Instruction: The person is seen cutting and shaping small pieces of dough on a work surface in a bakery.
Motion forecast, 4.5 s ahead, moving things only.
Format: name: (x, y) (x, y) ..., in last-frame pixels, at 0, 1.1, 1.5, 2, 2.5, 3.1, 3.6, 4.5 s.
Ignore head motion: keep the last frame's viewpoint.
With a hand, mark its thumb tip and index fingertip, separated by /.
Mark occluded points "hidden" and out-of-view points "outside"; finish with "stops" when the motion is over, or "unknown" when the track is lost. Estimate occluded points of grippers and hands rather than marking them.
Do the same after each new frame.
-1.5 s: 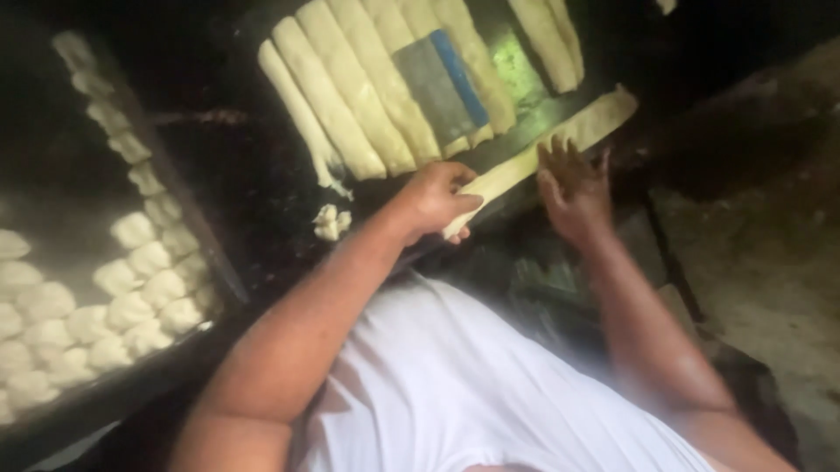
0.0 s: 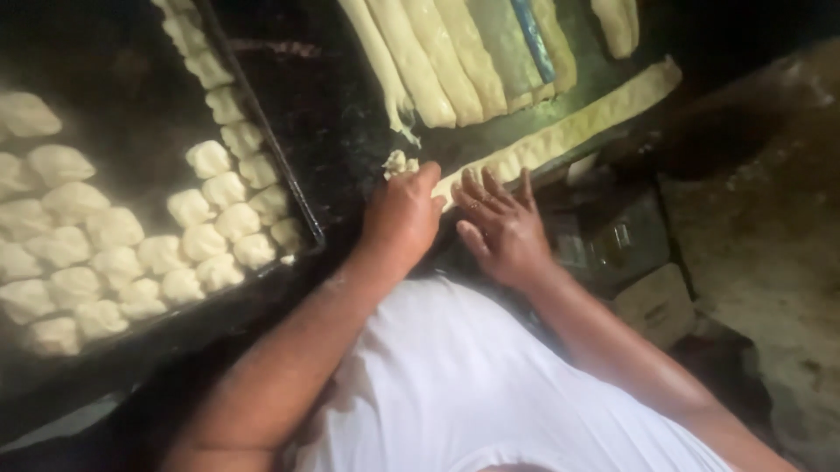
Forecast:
dough scraper with blue handle: (512, 46) (498, 23) (452, 206) (481, 179) (585, 118) (775, 39) (787, 10) (484, 80)
long flattened dough strip: (558, 136) (534, 144) (533, 135) (548, 129) hidden hidden hidden hidden
small dough piece: hidden hidden hidden (417, 203) (417, 203) (417, 203) (417, 203) (403, 166)
left hand: (448, 200)/(437, 184) (401, 207)/(387, 208) (388, 205)/(374, 205) (382, 209)/(372, 206) (402, 195)/(388, 197) (431, 188)/(417, 172) (436, 197)/(429, 189) (386, 234)/(364, 213)
right hand: (466, 227)/(460, 186) outside (468, 193)/(470, 142) (505, 166)/(518, 152) (599, 103)/(619, 72) (745, 39)/(757, 13) (775, 9)/outside (434, 193)/(426, 171)

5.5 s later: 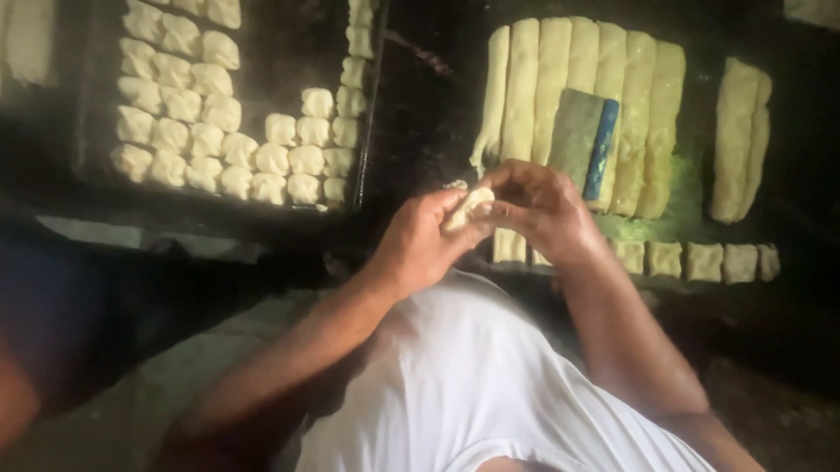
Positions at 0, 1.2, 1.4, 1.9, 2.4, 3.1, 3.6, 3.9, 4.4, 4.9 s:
small dough piece: (469, 210) (497, 220) (481, 218) (454, 220) (430, 180) (198, 128) (262, 110) (272, 110) (287, 114) (287, 114)
small dough piece: (509, 245) (509, 245) (509, 245) (509, 245) (509, 245) (509, 245) (509, 245) (509, 245) (493, 265) (402, 183)
ragged clump of dough scraps: (455, 185) (455, 185) (455, 185) (455, 185) (455, 185) (455, 185) (455, 185) (455, 185) (455, 185) (435, 243)
left hand: (487, 230)/(484, 204) (496, 244)/(511, 228) (477, 233)/(493, 205) (456, 221)/(439, 174) (282, 200)/(259, 162) (210, 140)/(188, 105) (253, 106)/(271, 98) (257, 102)/(283, 96) (458, 240)/(456, 212) (406, 198)/(394, 147)
right hand: (481, 210)/(481, 194) (512, 222)/(520, 220) (486, 259)/(502, 230) (465, 232)/(455, 211) (425, 174)/(448, 166) (286, 119)/(277, 89) (504, 183)/(501, 176) (555, 202)/(554, 191) (506, 268)/(511, 258) (452, 244)/(448, 235)

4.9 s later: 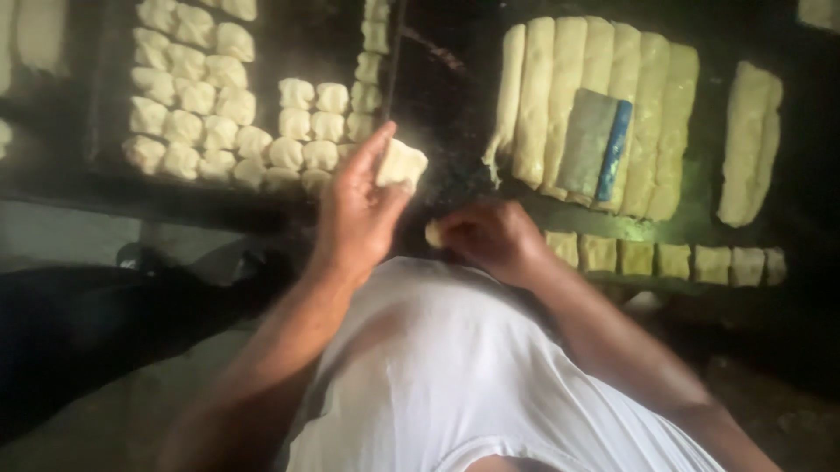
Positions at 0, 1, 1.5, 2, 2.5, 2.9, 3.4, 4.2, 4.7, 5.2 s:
small dough piece: (400, 164) (456, 202) (478, 201) (444, 187) (427, 182) (446, 175) (455, 180) (466, 188) (395, 134) (268, 93)
left hand: (405, 182)/(394, 128) (460, 194)/(467, 181) (481, 217)/(470, 170) (453, 197)/(459, 175) (435, 184)/(442, 163) (447, 181)/(453, 157) (461, 185)/(465, 168) (352, 177)/(341, 127) (220, 201)/(194, 171) (201, 223)/(180, 192)
right hand: (451, 232)/(448, 223) (463, 233)/(472, 217) (500, 195)/(496, 182) (501, 194)/(471, 191) (485, 159)/(487, 150) (486, 212)/(473, 181) (485, 218)/(486, 204) (487, 167)/(486, 167) (411, 142)/(410, 115) (286, 93)/(279, 70)

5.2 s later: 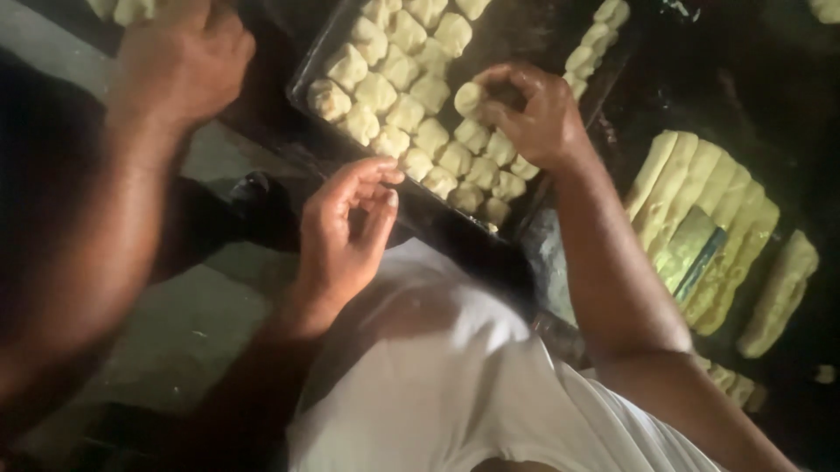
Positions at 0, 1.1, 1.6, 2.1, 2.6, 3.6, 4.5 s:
small dough piece: (471, 100) (417, 86) stops
small dough piece: (601, 328) (601, 328) (586, 331) (521, 220) (545, 234) (584, 258) (568, 241)
left hand: (390, 196)/(390, 160) (403, 180)/(406, 163) (530, 246)/(535, 232) (534, 219)/(541, 204) (548, 237)/(559, 218) (593, 271)/(591, 259) (567, 244)/(575, 224)
right hand: (481, 105)/(482, 81) (580, 149)/(581, 141) (593, 339)/(602, 336) (597, 222)/(594, 208) (567, 281)/(565, 261) (609, 251)/(612, 243) (570, 274)/(587, 271)

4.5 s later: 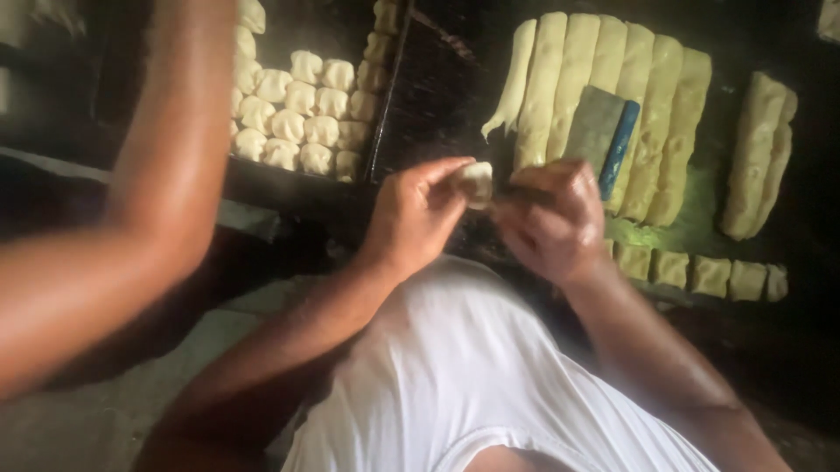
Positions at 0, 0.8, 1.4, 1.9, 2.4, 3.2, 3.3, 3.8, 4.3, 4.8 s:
small dough piece: (475, 184) (465, 195) (282, 51) (283, 60) (244, 50) stops
small dough piece: hidden hidden hidden hidden hidden (501, 243) (448, 213) (379, 158) (427, 181) (437, 194)
left hand: (471, 188)/(476, 165) (357, 186)/(349, 148) (273, 191)/(257, 161) (261, 191)/(251, 170) (290, 186)/(281, 176) (454, 238)/(455, 205) (446, 225)/(449, 199) (379, 171)/(365, 129) (434, 206)/(438, 183) (426, 179)/(433, 159)
right hand: (484, 216)/(492, 208) (482, 207)/(478, 167) (298, 69)/(291, 30) (297, 67)/(301, 55) (337, 51)/(333, 39) (529, 242)/(526, 234) (492, 216)/(486, 205) (481, 152)/(470, 149) (448, 173)/(437, 145) (442, 215)/(440, 199)

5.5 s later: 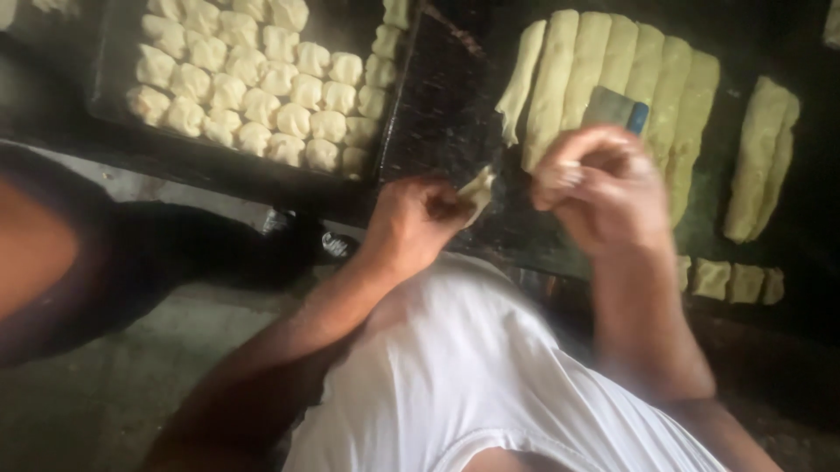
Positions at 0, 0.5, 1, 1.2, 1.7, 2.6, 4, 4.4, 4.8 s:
small dough piece: (474, 195) (472, 179) (484, 182) (479, 191) (462, 168) (378, 35) (354, 39) stops
small dough piece: (645, 259) (645, 259) (645, 259) (645, 259) (645, 259) hidden (647, 256) (481, 215) (393, 157)
left hand: (473, 210)/(453, 215) (461, 196)/(440, 158) (475, 203)/(430, 109) (482, 206)/(465, 162) (462, 179)/(470, 158) (337, 173)/(325, 135) (452, 187)/(460, 167) (474, 225)/(477, 204) (407, 175)/(406, 142)
right hand: (569, 178)/(564, 179) (501, 156)/(495, 124) (503, 173)/(492, 163) (480, 156)/(478, 151) (492, 195)/(488, 194) (385, 24)/(391, 20) (642, 268)/(655, 257) (516, 222)/(509, 211) (511, 107)/(508, 103)

